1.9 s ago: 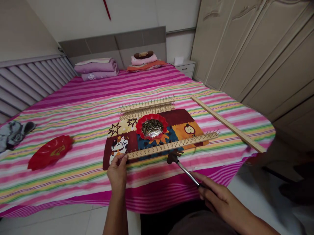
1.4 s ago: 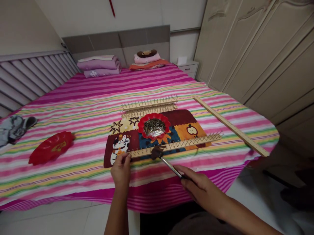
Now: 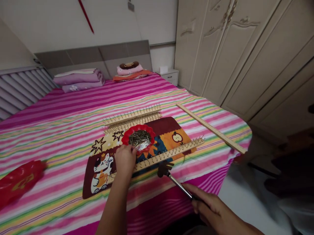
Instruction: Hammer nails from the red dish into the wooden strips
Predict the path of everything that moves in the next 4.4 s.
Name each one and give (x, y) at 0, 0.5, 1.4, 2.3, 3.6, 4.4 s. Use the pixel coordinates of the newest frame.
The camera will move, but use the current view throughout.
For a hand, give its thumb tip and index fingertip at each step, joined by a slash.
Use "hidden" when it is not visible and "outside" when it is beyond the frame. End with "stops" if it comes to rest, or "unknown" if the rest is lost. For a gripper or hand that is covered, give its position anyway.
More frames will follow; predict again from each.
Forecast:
claw hammer with black grip: (182, 187) (183, 187) (175, 192) (119, 187) (173, 203) (115, 189)
small metal nail: (136, 149) (135, 148) (107, 177) (109, 181) hidden hidden
left hand: (135, 149)/(135, 151) (135, 148)/(133, 151) (108, 178)/(106, 178) (110, 182)/(110, 181) (109, 182)/(108, 180) (112, 182)/(113, 182)
right hand: (189, 201)/(179, 186) (191, 201)/(180, 186) (183, 208)/(174, 190) (130, 194)/(114, 187) (187, 212)/(172, 202) (130, 195)/(115, 193)

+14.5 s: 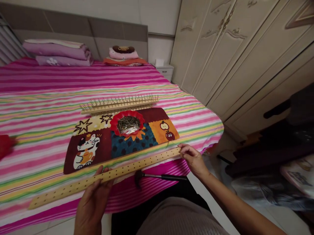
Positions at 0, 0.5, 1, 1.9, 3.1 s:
claw hammer with black grip: (158, 176) (158, 176) (158, 176) (157, 175) (167, 169)
bare wooden strip with holes: (115, 173) (116, 166) (123, 149) (116, 152) (116, 152)
left hand: (98, 176)/(100, 167) (104, 169)/(104, 165) (99, 157)/(103, 165) (132, 149)/(131, 143) (127, 152)/(126, 145)
right hand: (180, 155)/(182, 153) (177, 147)/(176, 144) unknown

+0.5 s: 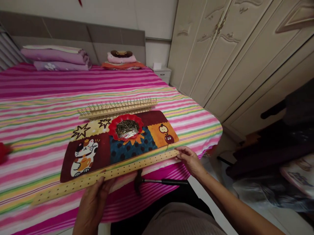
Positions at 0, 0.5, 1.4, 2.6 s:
claw hammer with black grip: (158, 181) (158, 181) (157, 180) (167, 174)
bare wooden strip with holes: (115, 172) (122, 154) (114, 157) (115, 157)
left hand: (103, 176)/(103, 171) (98, 163)/(101, 171) (131, 153)/(130, 147) (126, 157)/(125, 150)

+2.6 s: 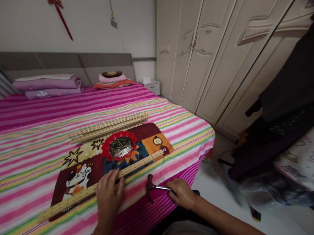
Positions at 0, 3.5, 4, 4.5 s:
bare wooden strip with holes: (110, 180) (123, 175) stops
left hand: (122, 178)/(121, 170) (107, 233)/(97, 225) unknown
right hand: (172, 192)/(167, 192) (165, 193)/(162, 194) stops

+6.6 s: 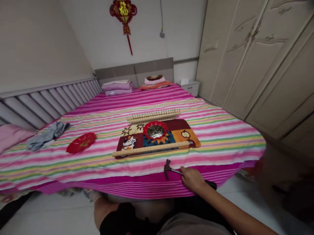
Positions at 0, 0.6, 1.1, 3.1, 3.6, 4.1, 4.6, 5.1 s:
right hand: (183, 174)/(183, 168) (181, 176)/(184, 174) (184, 176)/(184, 174) unknown

